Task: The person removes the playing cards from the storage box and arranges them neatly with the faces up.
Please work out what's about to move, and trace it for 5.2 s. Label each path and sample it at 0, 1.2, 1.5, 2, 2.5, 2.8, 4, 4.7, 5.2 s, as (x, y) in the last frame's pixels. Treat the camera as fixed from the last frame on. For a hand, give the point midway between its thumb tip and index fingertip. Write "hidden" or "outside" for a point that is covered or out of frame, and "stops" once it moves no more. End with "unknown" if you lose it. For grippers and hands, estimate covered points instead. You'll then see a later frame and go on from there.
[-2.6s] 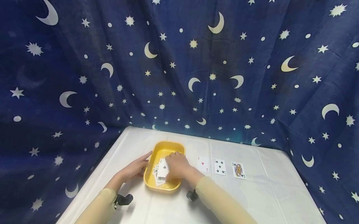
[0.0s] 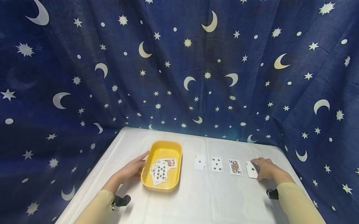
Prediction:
right hand: (256, 172) (256, 172) (256, 172) (256, 172) (253, 163) (241, 156) (181, 159) (164, 170) (164, 175)

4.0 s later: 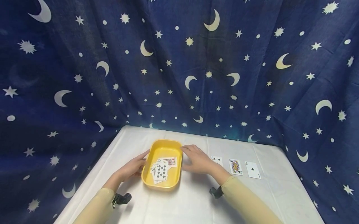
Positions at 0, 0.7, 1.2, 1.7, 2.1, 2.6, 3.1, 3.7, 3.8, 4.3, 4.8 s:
ten of spades card: (162, 172) (162, 172) (162, 172) (161, 172) (161, 172) (161, 171) (161, 171) (161, 171) (161, 171) (162, 167) (188, 157)
right hand: (181, 158) (165, 168) (164, 174) (164, 175) (164, 176) (164, 176) (164, 175) (164, 176) (164, 176) (164, 169) (191, 158)

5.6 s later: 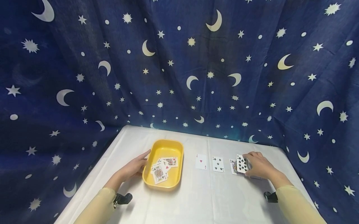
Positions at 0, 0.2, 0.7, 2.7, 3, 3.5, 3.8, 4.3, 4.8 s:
ten of spades card: (242, 164) (249, 165) (268, 172) (270, 171) (272, 174) stops
right hand: (246, 165) (254, 168) (273, 175) (271, 170) (256, 161) (218, 154) (200, 155) (177, 159) (165, 173)

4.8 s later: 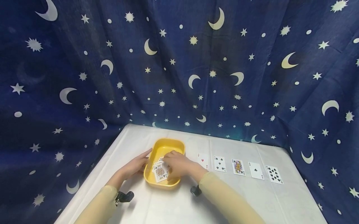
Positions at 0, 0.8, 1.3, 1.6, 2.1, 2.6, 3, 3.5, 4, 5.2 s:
jack of spades card: (160, 172) (161, 172) (160, 173) (160, 172) (162, 165) (186, 153) (203, 163) (203, 179) stops
right hand: (166, 172) (163, 174) (163, 174) (163, 174) (165, 167) (189, 155) (205, 165) (206, 181) stops

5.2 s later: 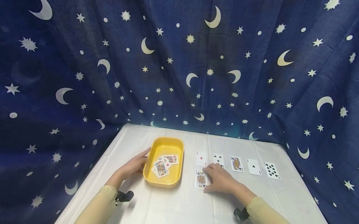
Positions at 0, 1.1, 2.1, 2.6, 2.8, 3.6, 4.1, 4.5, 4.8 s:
black king card: (161, 169) (161, 169) (161, 168) (160, 168) (161, 168) (161, 167) (164, 163) (179, 157) (192, 158)
right hand: (205, 180) (169, 161) (163, 169) (163, 170) (163, 170) (163, 170) (166, 165) (181, 158) (195, 159)

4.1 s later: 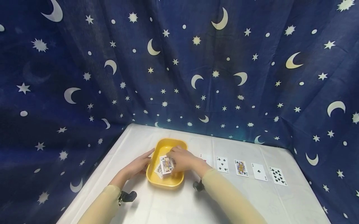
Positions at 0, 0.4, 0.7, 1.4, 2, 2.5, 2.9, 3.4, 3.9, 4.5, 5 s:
black king card: (167, 164) (182, 159) (195, 160) (219, 176) (224, 186) stops
right hand: (169, 166) (185, 160) (198, 161) (222, 179) (227, 189) (227, 189) (227, 190) (227, 189) (226, 187) (194, 164) (171, 163)

